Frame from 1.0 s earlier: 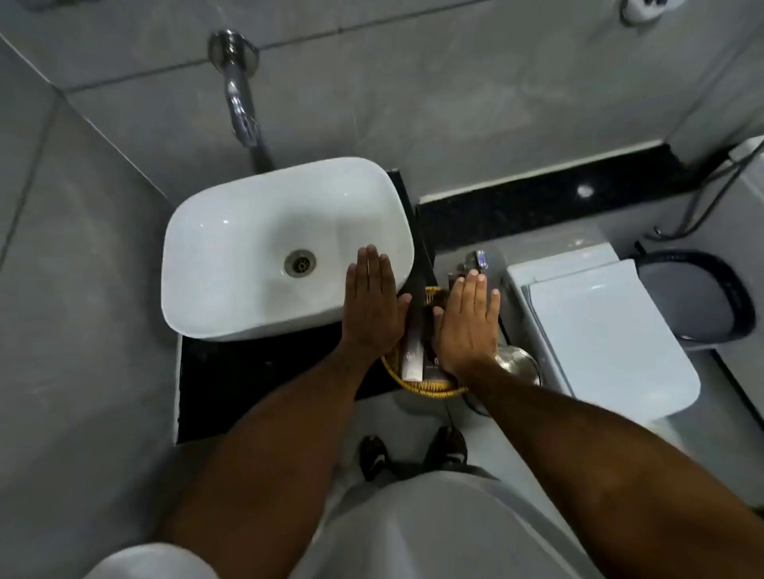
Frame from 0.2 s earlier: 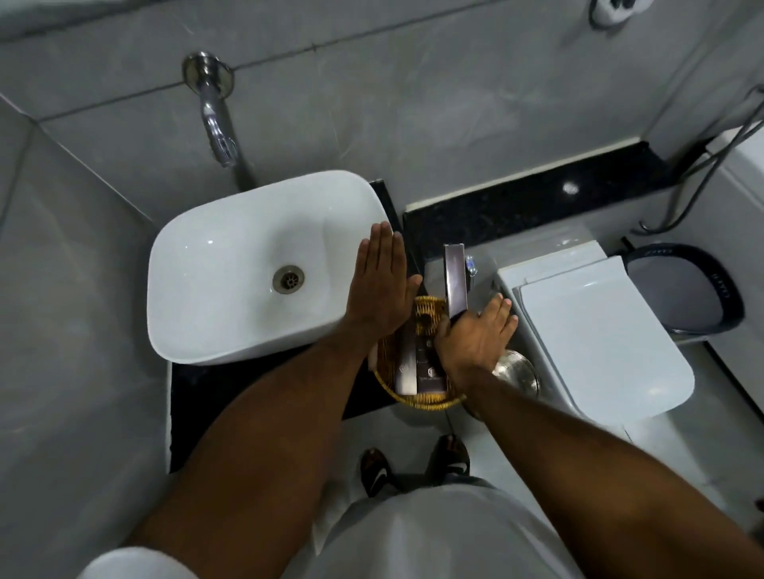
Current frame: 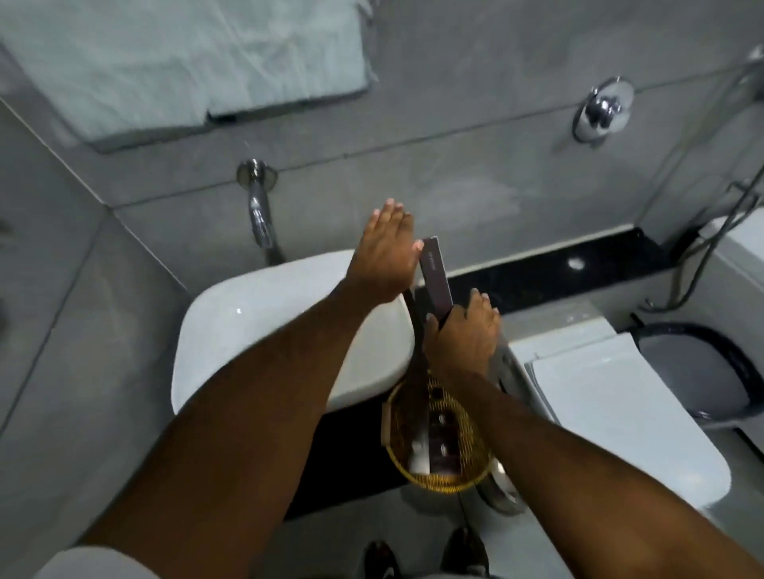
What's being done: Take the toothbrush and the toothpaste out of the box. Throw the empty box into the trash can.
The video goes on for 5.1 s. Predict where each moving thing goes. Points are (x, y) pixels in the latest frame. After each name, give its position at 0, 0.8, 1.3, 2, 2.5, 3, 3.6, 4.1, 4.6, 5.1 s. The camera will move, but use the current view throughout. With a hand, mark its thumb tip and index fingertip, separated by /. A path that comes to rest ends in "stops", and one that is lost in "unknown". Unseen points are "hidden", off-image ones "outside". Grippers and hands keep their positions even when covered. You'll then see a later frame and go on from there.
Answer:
long dark brown box: (436, 281) (318, 24) (305, 32) (273, 122) (322, 134) (410, 161) (496, 241) (575, 363) (547, 475) (536, 481)
white toothbrush: hidden hidden hidden (278, 203) (270, 192) (324, 253) (437, 267) (546, 358) (503, 443) (502, 448)
small toothpaste tube: hidden hidden hidden hidden hidden (297, 286) (446, 268) (557, 370) (510, 461) (506, 465)
left hand: (416, 244)/(404, 217) outside outside (274, 174)/(295, 178) (262, 171)/(283, 183) (320, 250)/(341, 264) (439, 280)/(450, 280) (555, 375)/(562, 381) (510, 467)/(507, 474) (504, 470)/(501, 472)
right hand: (431, 317)/(454, 319) (316, 91)/(351, 88) (324, 96)/(349, 81) (293, 56)/(277, 48) (365, 97)/(343, 77) (457, 146)/(441, 116) (493, 295)/(497, 276) (581, 404)/(580, 388) (551, 505)/(558, 508) (535, 499)/(543, 502)

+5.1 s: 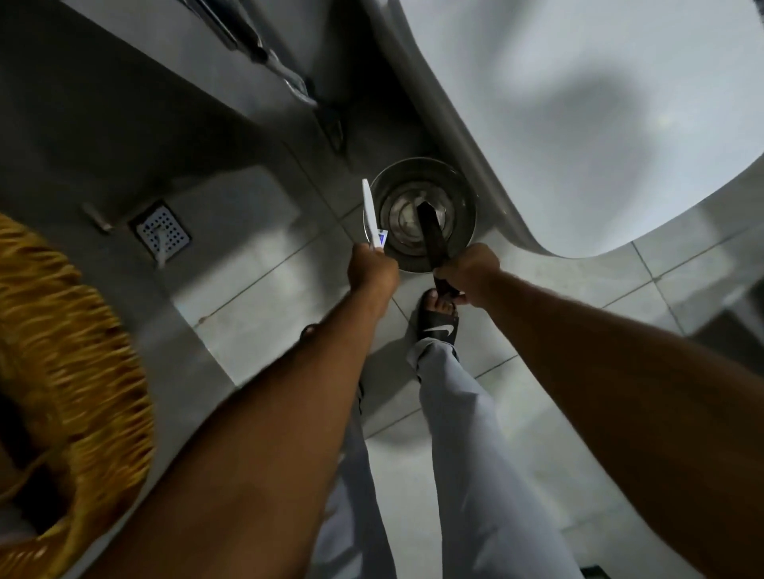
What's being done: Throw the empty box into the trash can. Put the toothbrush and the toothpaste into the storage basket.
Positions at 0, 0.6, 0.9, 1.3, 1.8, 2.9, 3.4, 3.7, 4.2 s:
white toothbrush: (371, 216) (408, 173) hidden hidden hidden outside outside outside outside
small toothpaste tube: (382, 240) (423, 211) outside hidden hidden outside outside outside outside
left hand: (378, 253)/(378, 252) (408, 229)/(415, 224) unknown
right hand: (432, 275)/(447, 270) (466, 237)/(464, 232) unknown

